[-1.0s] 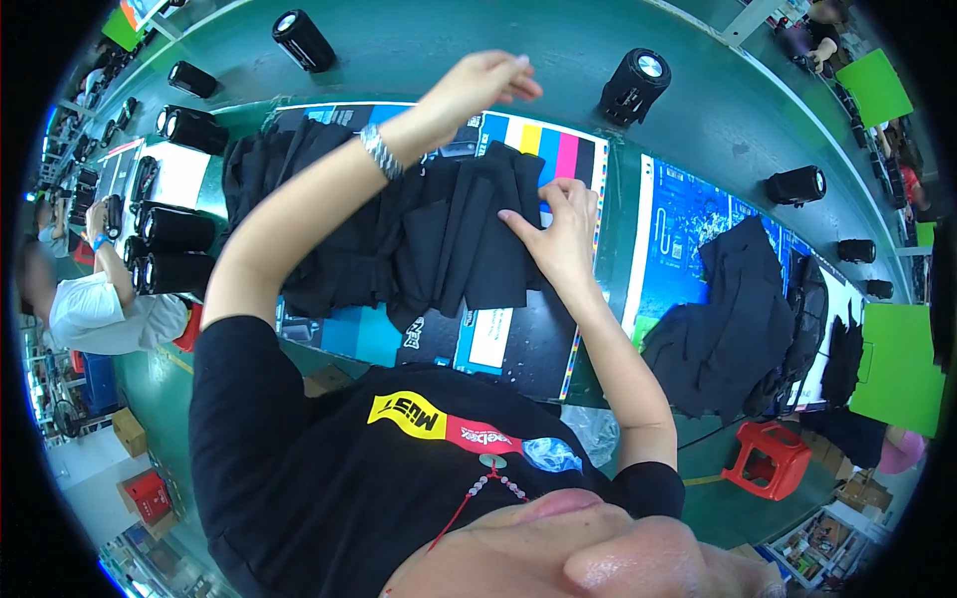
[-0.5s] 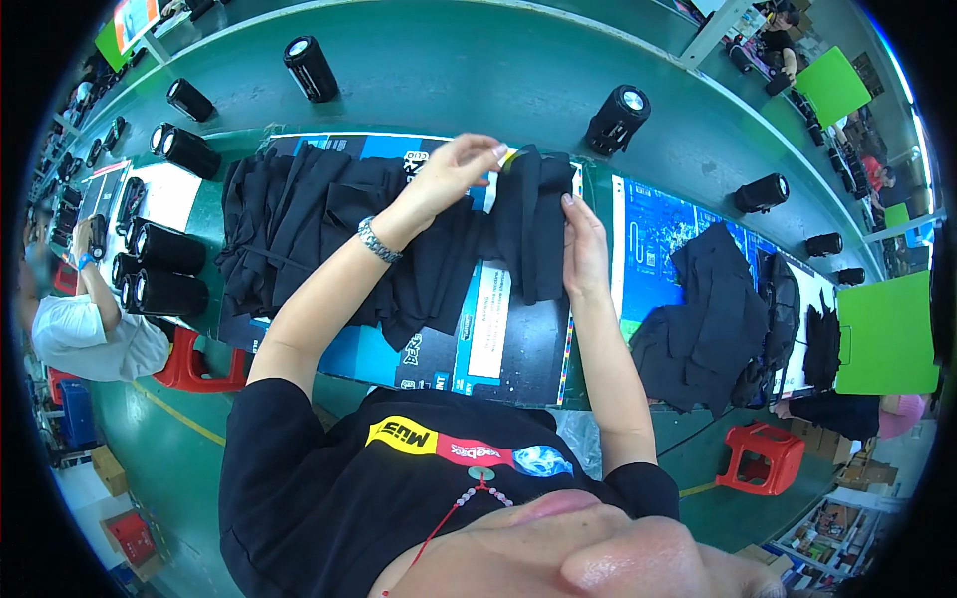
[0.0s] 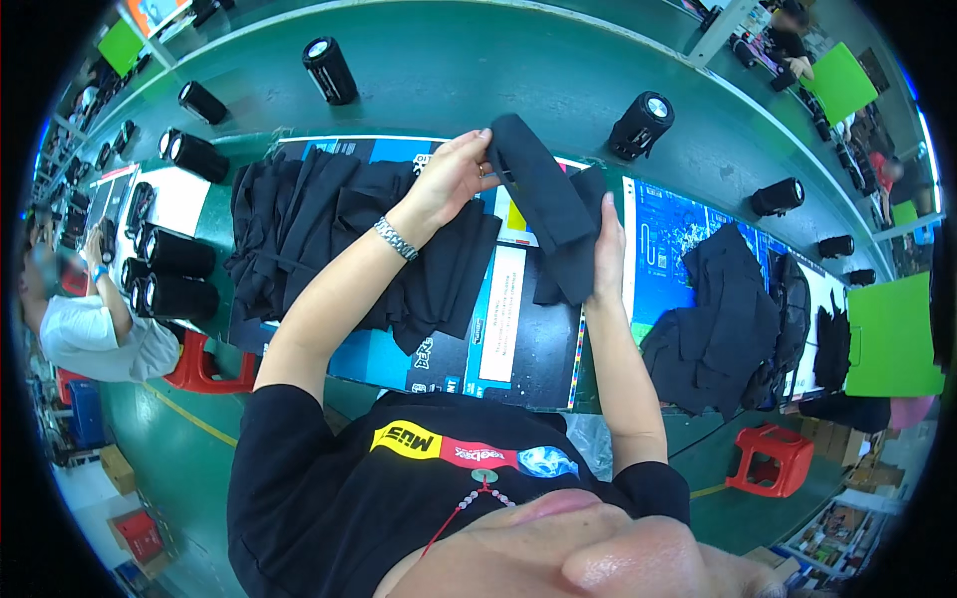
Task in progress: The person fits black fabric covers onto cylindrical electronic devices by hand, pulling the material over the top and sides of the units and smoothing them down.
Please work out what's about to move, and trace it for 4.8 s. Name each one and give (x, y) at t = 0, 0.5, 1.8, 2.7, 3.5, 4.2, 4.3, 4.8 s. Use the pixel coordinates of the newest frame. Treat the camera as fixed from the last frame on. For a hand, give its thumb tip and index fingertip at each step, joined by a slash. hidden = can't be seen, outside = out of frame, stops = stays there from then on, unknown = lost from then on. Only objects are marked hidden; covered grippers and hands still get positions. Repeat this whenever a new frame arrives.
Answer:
black cylindrical speaker: (329, 70) (329, 70) (329, 70) (329, 70) (432, 76) (467, 87) (472, 88) (464, 71)
black fabric cover: (540, 182) (480, 215) (451, 223) (415, 47) (458, 76) (470, 95) (472, 93) (466, 77)
bunch of black fabric covers: (573, 257) (576, 262) (565, 259) (462, 86) (498, 121) (500, 145) (503, 147) (510, 144)
left hand: (491, 131)/(507, 140) (493, 134)/(511, 148) (417, 185)/(436, 182) (393, 37)/(399, 42) (443, 78)/(446, 77) (438, 82)/(444, 74) (442, 60)/(450, 68) (432, 34)/(471, 41)
right hand: (600, 199)/(582, 195) (615, 203)/(601, 199) (511, 194)/(498, 196) (445, 38)/(447, 44) (475, 75)/(478, 85) (482, 96)/(495, 97) (492, 100)/(505, 102) (497, 85)/(506, 97)

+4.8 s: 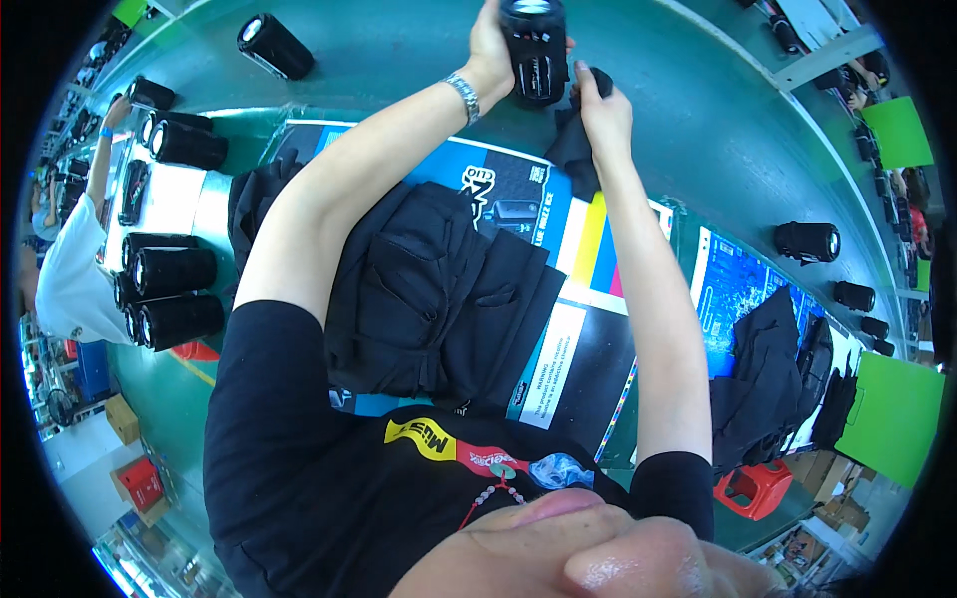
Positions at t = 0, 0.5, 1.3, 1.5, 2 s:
black cylindrical speaker: (535, 49) (594, 63) (609, 76) (619, 92) (649, 102)
black fabric cover: (537, 57) (594, 69) (618, 67) (633, 84) (655, 91)
bunch of black fabric covers: (576, 144) (593, 230) (638, 149) (638, 164) (653, 176)
left hand: outside/(548, 8) (549, 7)/(636, 29) outside/(636, 16) (660, 43)/(639, 46) (669, 54)/(652, 49)
right hand: (572, 70)/(578, 82) (640, 118)/(601, 125) (613, 52)/(649, 32) (627, 66)/(655, 48) (653, 91)/(651, 87)

